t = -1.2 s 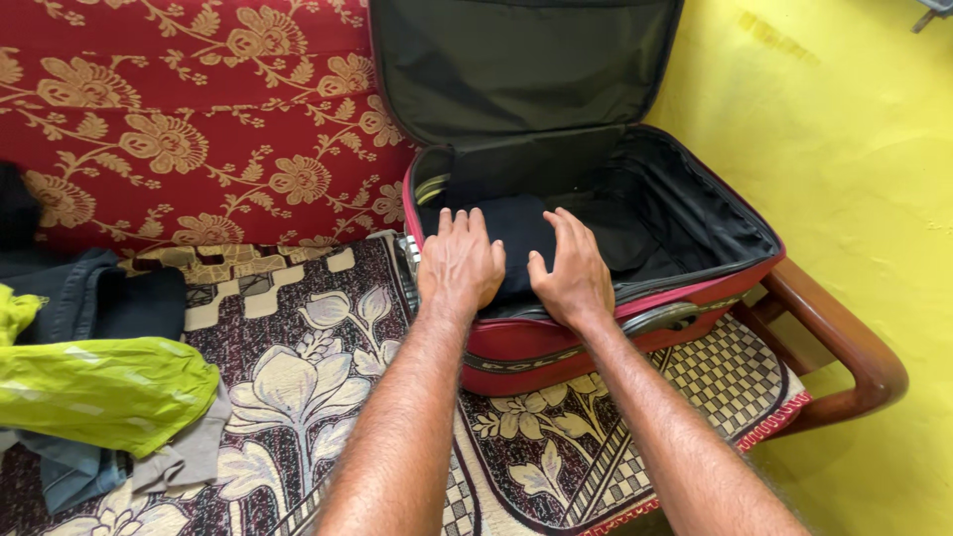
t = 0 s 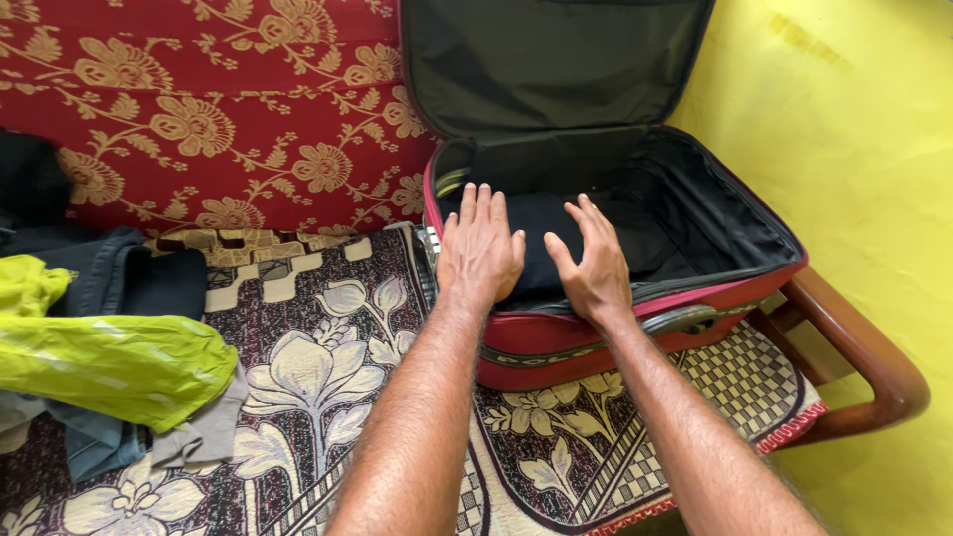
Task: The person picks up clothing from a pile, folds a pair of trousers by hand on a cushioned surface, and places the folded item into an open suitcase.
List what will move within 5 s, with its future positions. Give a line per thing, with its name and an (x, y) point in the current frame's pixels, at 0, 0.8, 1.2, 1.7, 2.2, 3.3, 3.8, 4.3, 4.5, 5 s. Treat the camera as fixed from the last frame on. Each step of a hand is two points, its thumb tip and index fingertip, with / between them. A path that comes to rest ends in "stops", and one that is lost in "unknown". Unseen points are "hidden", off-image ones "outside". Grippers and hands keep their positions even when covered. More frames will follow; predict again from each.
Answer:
lime green tunic: (104, 362) (104, 362) (104, 362) (104, 362) (104, 362) (104, 362) outside outside outside outside
left hand: (519, 233)/(494, 190) (524, 230)/(494, 191) (526, 228)/(492, 190) (526, 228)/(491, 190) (527, 229)/(494, 191) (207, 223)/(177, 170) outside outside outside outside
right hand: (550, 239)/(573, 205) (551, 241)/(571, 211) (553, 240)/(570, 208) (556, 243)/(570, 208) (557, 248)/(573, 211) (394, 204)/(416, 150) outside outside/(12, 243) (155, 116)/(117, 140) (377, 53)/(372, 47)

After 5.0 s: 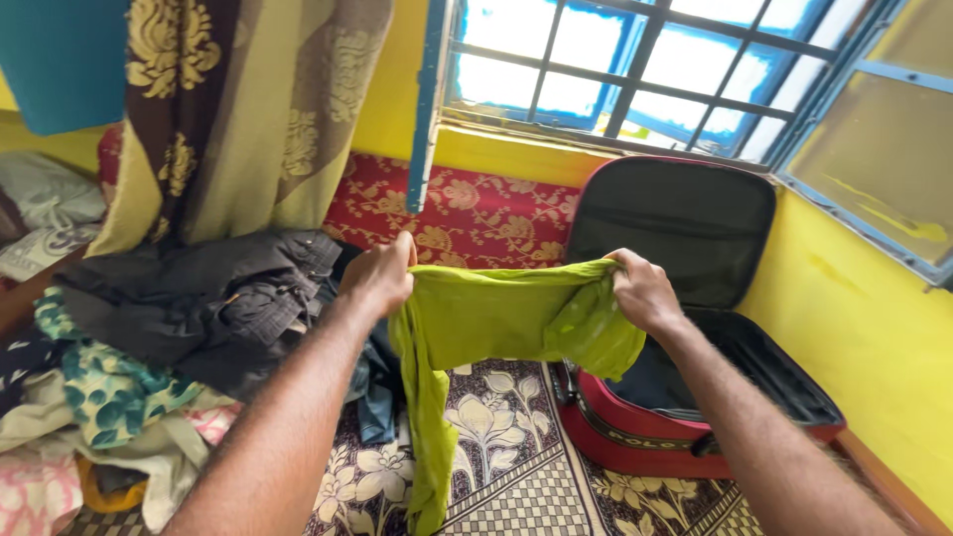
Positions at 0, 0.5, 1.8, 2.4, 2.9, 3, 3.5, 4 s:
lime green tunic: (484, 316) (512, 382) (486, 385) (508, 343) (517, 369) (528, 369) (582, 327) (556, 323)
left hand: (407, 272)/(407, 260) (543, 323)/(528, 300) (528, 284)/(513, 285) (393, 208)/(403, 213) (417, 246)/(416, 245) (431, 234)/(429, 235) (525, 167)/(530, 168) (514, 140)/(524, 136)
right hand: (615, 266)/(606, 260) (557, 280)/(546, 291) (534, 284)/(522, 292) (701, 236)/(687, 235) (645, 274)/(649, 257) (666, 250)/(671, 247) (811, 196)/(773, 201) (701, 249)/(683, 230)

